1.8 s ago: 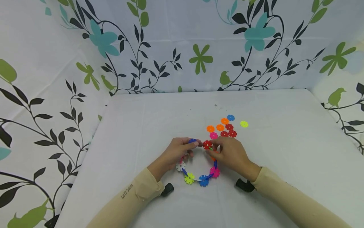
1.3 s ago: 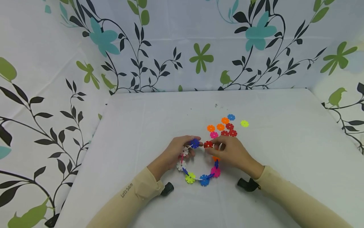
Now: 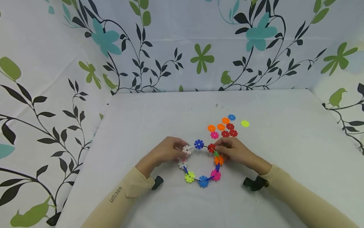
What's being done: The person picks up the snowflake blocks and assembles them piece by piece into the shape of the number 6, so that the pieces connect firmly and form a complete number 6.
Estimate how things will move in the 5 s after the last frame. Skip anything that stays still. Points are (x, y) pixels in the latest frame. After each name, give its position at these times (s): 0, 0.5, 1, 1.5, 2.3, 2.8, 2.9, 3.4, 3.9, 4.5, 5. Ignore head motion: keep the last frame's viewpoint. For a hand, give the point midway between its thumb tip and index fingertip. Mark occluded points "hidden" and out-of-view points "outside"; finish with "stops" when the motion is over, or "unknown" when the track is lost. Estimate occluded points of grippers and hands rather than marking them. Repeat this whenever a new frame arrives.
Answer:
red snowflake block: (234, 133) (234, 133) (234, 133) (233, 133) (229, 136) (216, 131) (214, 130) (200, 134) (197, 141) stops
right hand: (211, 149) (230, 119) (240, 109) (231, 132) (228, 135) (214, 129) (212, 129) (200, 133) (196, 138) (195, 138) (194, 140)

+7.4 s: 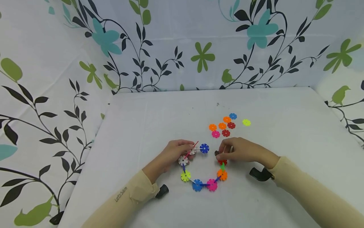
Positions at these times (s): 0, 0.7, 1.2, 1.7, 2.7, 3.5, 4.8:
left hand: (190, 146) (195, 146) (196, 147) (198, 148) (199, 149) (198, 148) (199, 152)

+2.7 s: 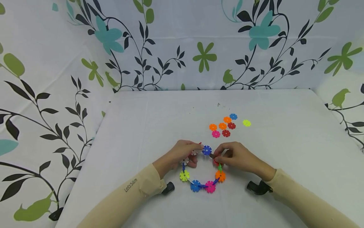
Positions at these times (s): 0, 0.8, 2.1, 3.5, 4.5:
right hand: (211, 159) (212, 159) (213, 158) (210, 155) (215, 151)

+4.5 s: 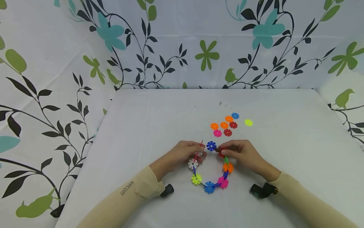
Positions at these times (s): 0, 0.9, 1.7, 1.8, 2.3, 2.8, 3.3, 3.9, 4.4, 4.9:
neon yellow snowflake block: (249, 122) (249, 122) (249, 122) (249, 122) (248, 122) (244, 124) (232, 127) (212, 134) (207, 138) (206, 139)
right hand: (217, 150) (251, 105) (248, 116) (248, 118) (245, 122) (242, 122) (229, 123) (210, 132) (205, 135) (204, 137)

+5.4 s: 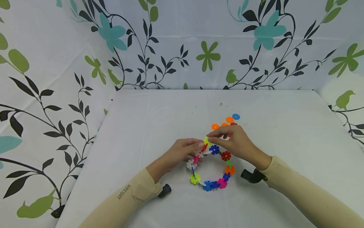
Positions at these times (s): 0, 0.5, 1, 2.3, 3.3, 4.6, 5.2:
red snowflake block: (204, 148) (202, 149) (199, 147) (196, 148) (196, 148) (198, 149) (199, 151)
neon yellow snowflake block: (207, 141) (206, 143) (202, 141) (198, 141) (199, 140) (202, 141) (203, 143)
red snowflake block: (229, 133) (229, 133) (229, 133) (229, 133) (229, 133) (206, 134) (206, 135)
right hand: (205, 139) (204, 138) (227, 107) (228, 130) (226, 133) (205, 132) (204, 132)

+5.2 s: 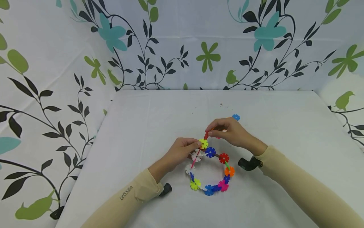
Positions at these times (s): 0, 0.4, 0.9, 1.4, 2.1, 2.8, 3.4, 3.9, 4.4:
right hand: (204, 133) (204, 135) (204, 136) (203, 138) (204, 138) (202, 136) (203, 141) stops

